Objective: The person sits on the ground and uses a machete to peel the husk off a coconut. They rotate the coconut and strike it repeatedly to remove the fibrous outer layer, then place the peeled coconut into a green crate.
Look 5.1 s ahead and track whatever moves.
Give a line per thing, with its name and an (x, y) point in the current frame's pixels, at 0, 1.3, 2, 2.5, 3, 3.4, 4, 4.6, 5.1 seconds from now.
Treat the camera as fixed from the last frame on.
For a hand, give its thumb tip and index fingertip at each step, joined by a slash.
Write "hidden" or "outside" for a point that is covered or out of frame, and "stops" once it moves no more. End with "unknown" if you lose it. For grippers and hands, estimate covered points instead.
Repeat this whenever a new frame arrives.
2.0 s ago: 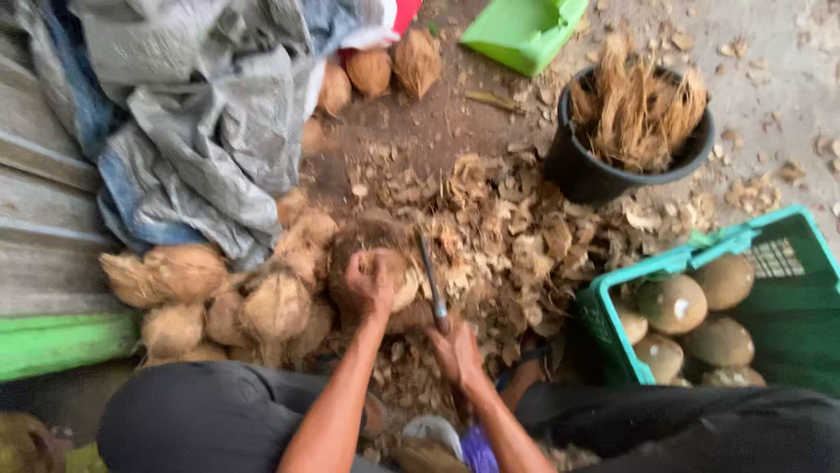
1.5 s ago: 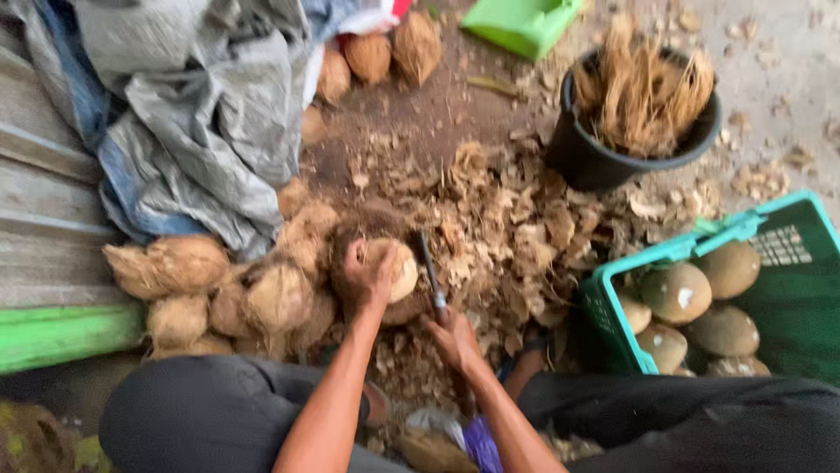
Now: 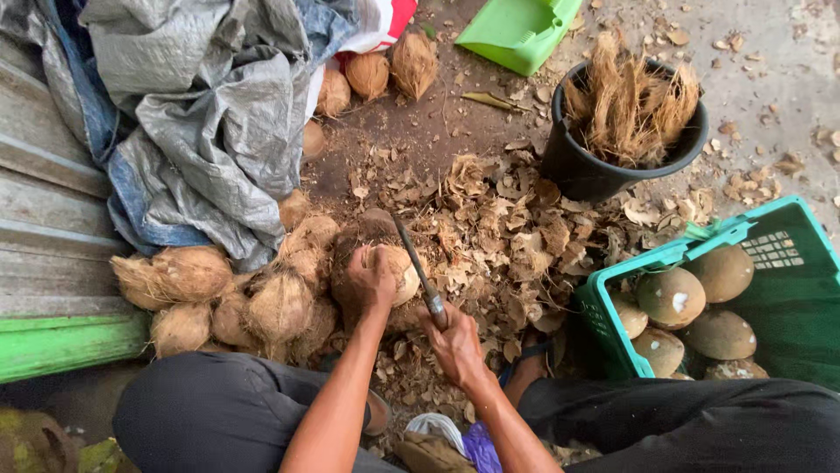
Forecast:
machete: (420, 269) (428, 273) (443, 268) (453, 260) (414, 283) (437, 275) (424, 287) (424, 283) (426, 278)
left hand: (381, 243)/(372, 246) (376, 251)/(365, 253) (371, 252)/(367, 248) (372, 249)/(370, 252) (373, 248)/(369, 248) (378, 247)/(370, 247) (374, 256)/(366, 251) (395, 255)/(375, 251) (377, 246)/(373, 256)
right hand: (422, 314)/(437, 328) (428, 318)/(440, 327) (434, 319)/(449, 335) (424, 313)/(433, 336) (415, 319)/(424, 335) (427, 314)/(434, 321) (416, 328)/(429, 345) (420, 324)/(432, 340) (421, 324)/(431, 338)

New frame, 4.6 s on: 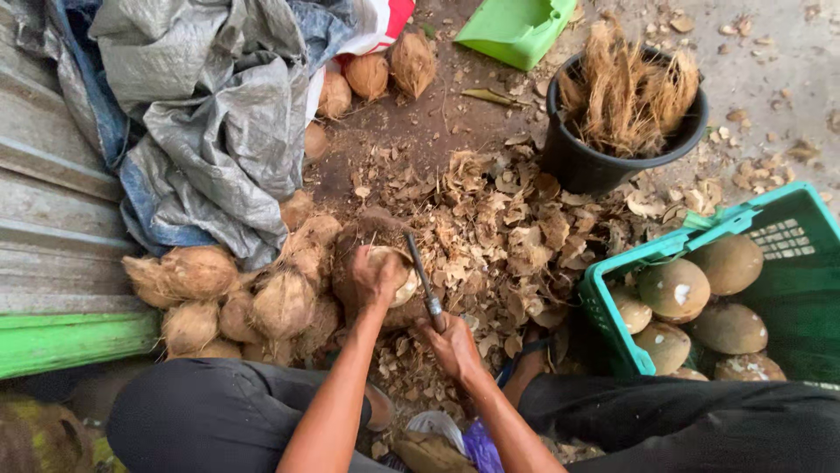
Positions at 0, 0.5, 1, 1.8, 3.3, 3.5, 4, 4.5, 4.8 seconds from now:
machete: (424, 279) (425, 273) (439, 259) (434, 274) (427, 280) (421, 259) (442, 252) (430, 271) (438, 259)
left hand: (395, 251)/(377, 248) (377, 243)/(374, 253) (376, 242)/(375, 251) (377, 254)/(372, 261) (370, 237)/(375, 248) (373, 240)/(375, 246) (375, 244)/(377, 251) stops
right hand: (420, 319)/(432, 335) (420, 319)/(430, 333) (427, 308)/(440, 326) (419, 314)/(428, 331) (421, 307)/(424, 320) (420, 310)/(424, 319) (427, 302)/(436, 322) (436, 319)/(435, 314) (426, 307)/(438, 324)

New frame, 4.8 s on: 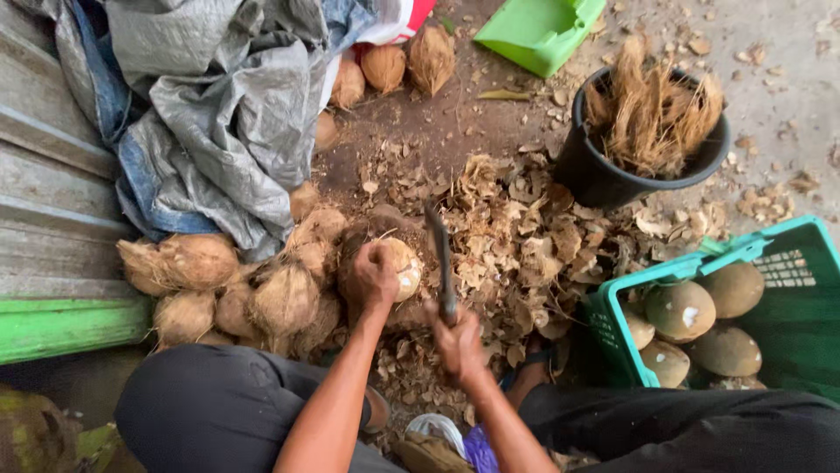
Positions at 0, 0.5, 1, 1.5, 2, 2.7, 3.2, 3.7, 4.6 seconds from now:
machete: (444, 263) (460, 248) (453, 268) (440, 273) (439, 271) (433, 279) (436, 282) (436, 276) (425, 276)
left hand: (383, 246)/(385, 256) (388, 250)/(384, 261) (387, 249)/(383, 252) (386, 246)/(366, 235) (392, 242)/(394, 249) (394, 248)/(395, 254) (389, 246)/(389, 250) (386, 239)/(383, 250) (381, 242)/(380, 257)
right hand: (429, 310)/(440, 328) (439, 309)/(449, 329) (430, 319)/(441, 338) (435, 314)/(449, 313) (441, 319)/(454, 326) (432, 326)/(438, 336) stops

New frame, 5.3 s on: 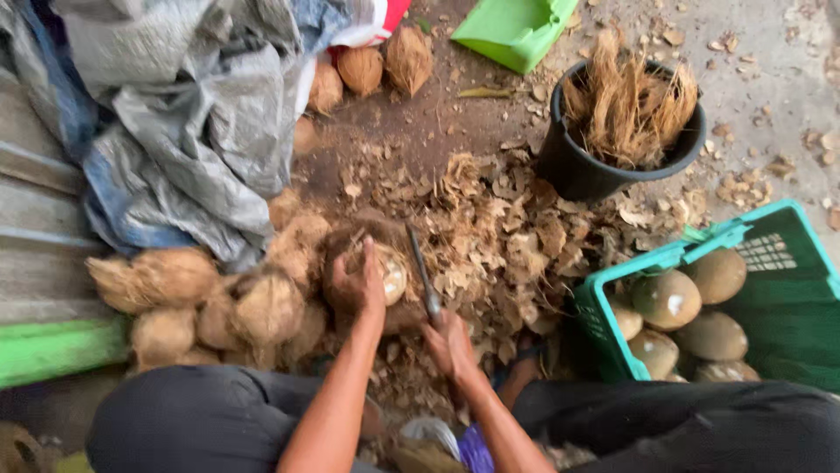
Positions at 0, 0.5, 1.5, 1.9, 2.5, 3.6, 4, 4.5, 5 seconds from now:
machete: (423, 271) (415, 273) (431, 268) (425, 267) (412, 268) (414, 284) (443, 255) (428, 271) (414, 277)
left hand: (363, 239)/(348, 247) (371, 247)/(358, 253) (362, 236)/(369, 251) (363, 235)/(362, 251) (364, 236)/(373, 242) (369, 253)/(372, 251) (373, 260)/(368, 255) (386, 259)/(365, 250) (378, 260)/(372, 258)

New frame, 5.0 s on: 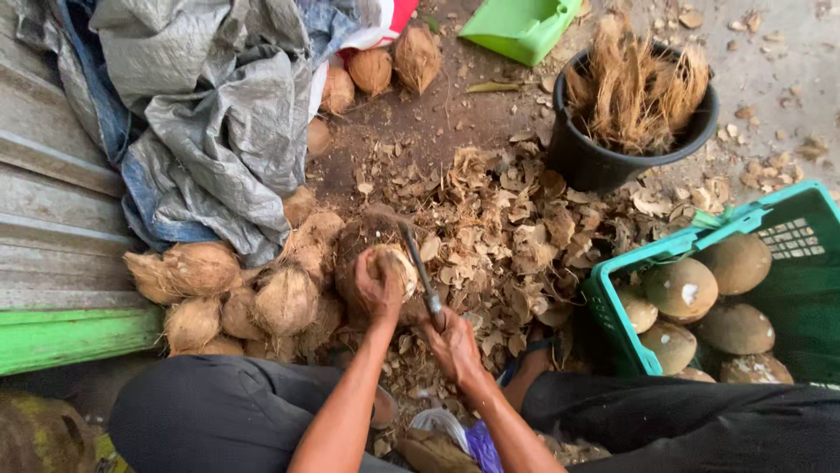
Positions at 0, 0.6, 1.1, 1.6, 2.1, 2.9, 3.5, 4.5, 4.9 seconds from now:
partly peeled coconut: (390, 273) (386, 281) (389, 278) (389, 280) (370, 275) (386, 272) (387, 267) (386, 271) (393, 273)
machete: (420, 269) (418, 280) (447, 261) (435, 276) (427, 280) (431, 255) (434, 264) (417, 264) (442, 244)
left hand: (384, 253)/(380, 253) (381, 258)/(374, 252) (384, 260)/(376, 254) (384, 264)/(375, 257) (365, 254)/(349, 252) (381, 246)/(373, 246) (376, 231)/(381, 247) (380, 242)/(382, 251) (386, 248)/(386, 250)
right hand: (425, 320)/(438, 334) (423, 328)/(435, 337) (423, 314)/(435, 332) (426, 321)/(431, 336) (433, 328)/(440, 335) (431, 307)/(441, 321) (421, 300)/(436, 323) (425, 312)/(433, 323) (436, 305)/(444, 320)

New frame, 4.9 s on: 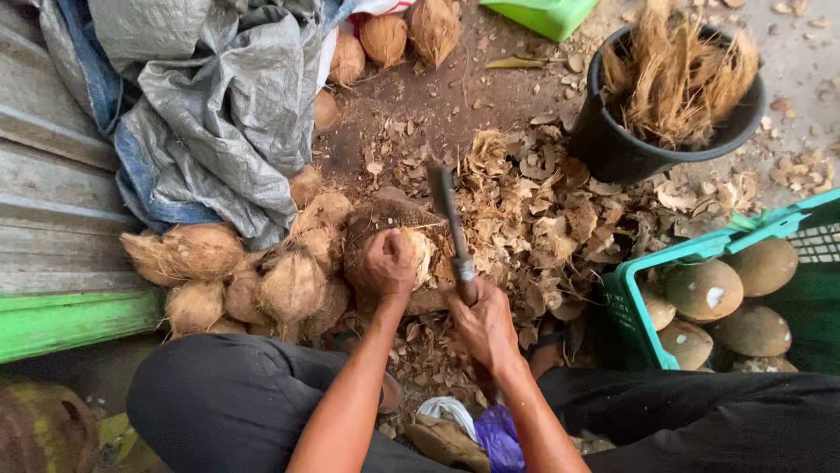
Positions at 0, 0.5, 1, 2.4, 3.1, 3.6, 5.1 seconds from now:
machete: (455, 233) (441, 252) (435, 257) (441, 262) (443, 258) (431, 257) (431, 263)
left hand: (395, 234)/(395, 235) (393, 233)/(391, 232) (385, 234)/(389, 234) (390, 239)/(394, 236) (379, 243)/(383, 238) (380, 243)/(387, 242) (385, 241)/(375, 245)
right hand: (448, 297)/(454, 311) (436, 303)/(450, 318) (435, 300)/(451, 310) (446, 310)/(462, 318) (441, 305)/(444, 315) (437, 301)/(446, 322) (432, 304)/(444, 322)

